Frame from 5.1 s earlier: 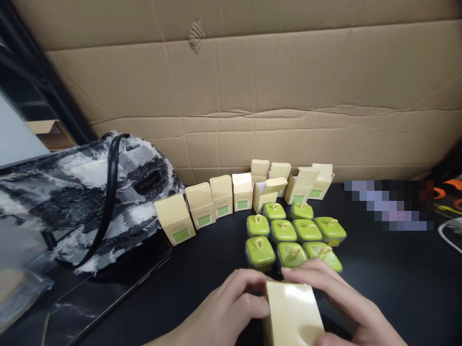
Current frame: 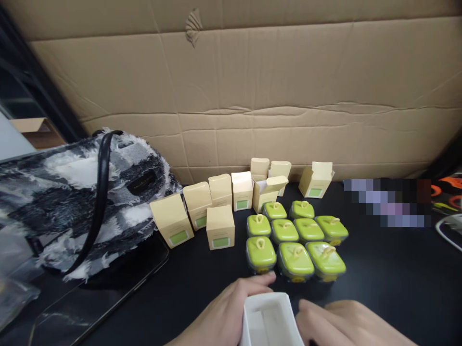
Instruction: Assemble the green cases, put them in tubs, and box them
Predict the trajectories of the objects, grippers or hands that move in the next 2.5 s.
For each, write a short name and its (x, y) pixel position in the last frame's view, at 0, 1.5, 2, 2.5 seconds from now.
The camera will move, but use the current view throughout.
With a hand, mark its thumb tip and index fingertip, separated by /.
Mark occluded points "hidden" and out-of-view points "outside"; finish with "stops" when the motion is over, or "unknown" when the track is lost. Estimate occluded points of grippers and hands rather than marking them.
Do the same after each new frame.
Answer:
cream cardboard box: (271, 324) (274, 326) (269, 327) (288, 334)
green-lidded tub: (326, 260) (307, 325) (297, 329) (287, 334)
left hand: outside/(270, 294) outside/(269, 289) outside/(273, 291) (250, 342)/(262, 275)

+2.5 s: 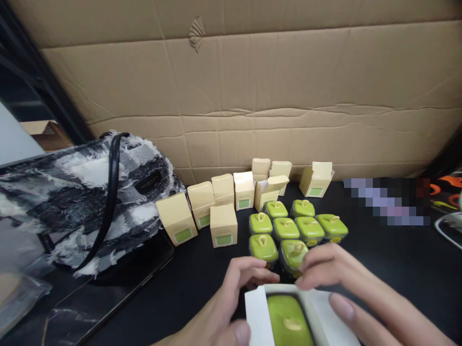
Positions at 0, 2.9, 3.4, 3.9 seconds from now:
cream cardboard box: (290, 319) hidden (290, 312) (275, 310)

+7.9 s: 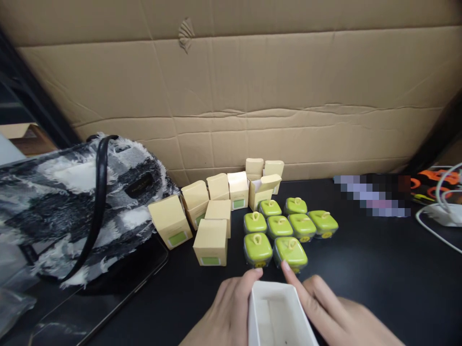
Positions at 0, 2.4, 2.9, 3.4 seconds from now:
cream cardboard box: (279, 317) (276, 314) (284, 314) (288, 314)
green-lidded tub: (290, 254) hidden hidden (286, 319)
left hand: (269, 337)/(261, 271) (274, 343)/(265, 270) (274, 338)/(265, 271) (235, 304)/(243, 279)

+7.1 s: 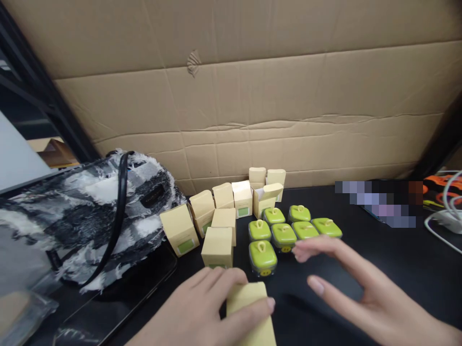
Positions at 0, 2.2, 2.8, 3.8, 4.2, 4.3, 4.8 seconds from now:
cream cardboard box: (250, 315) (211, 281) stops
cream cardboard box: (266, 199) (298, 302) (300, 307) hidden hidden hidden (299, 329)
green-lidded tub: (263, 258) (263, 258) (263, 258) (263, 258) (264, 258) (276, 264) (293, 270)
right hand: (308, 276)/(299, 249) (334, 321)/(320, 285) (318, 334)/(318, 313) (282, 252)/(279, 241) (277, 273)/(269, 259) (279, 279)/(281, 271) (298, 283)/(297, 273)

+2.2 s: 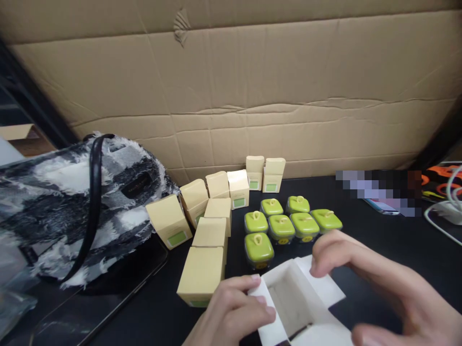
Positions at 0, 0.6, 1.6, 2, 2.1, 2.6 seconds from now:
cream cardboard box: (297, 306) (299, 306) hidden hidden hidden (294, 321)
green-lidded tub: (258, 250) (258, 250) (258, 250) (260, 252) (272, 258) (290, 265)
right hand: (339, 329)/(323, 286) (317, 335)/(317, 310) (280, 247)/(276, 234) (273, 267)/(264, 253) (275, 273)/(278, 265) (295, 278)/(294, 267)

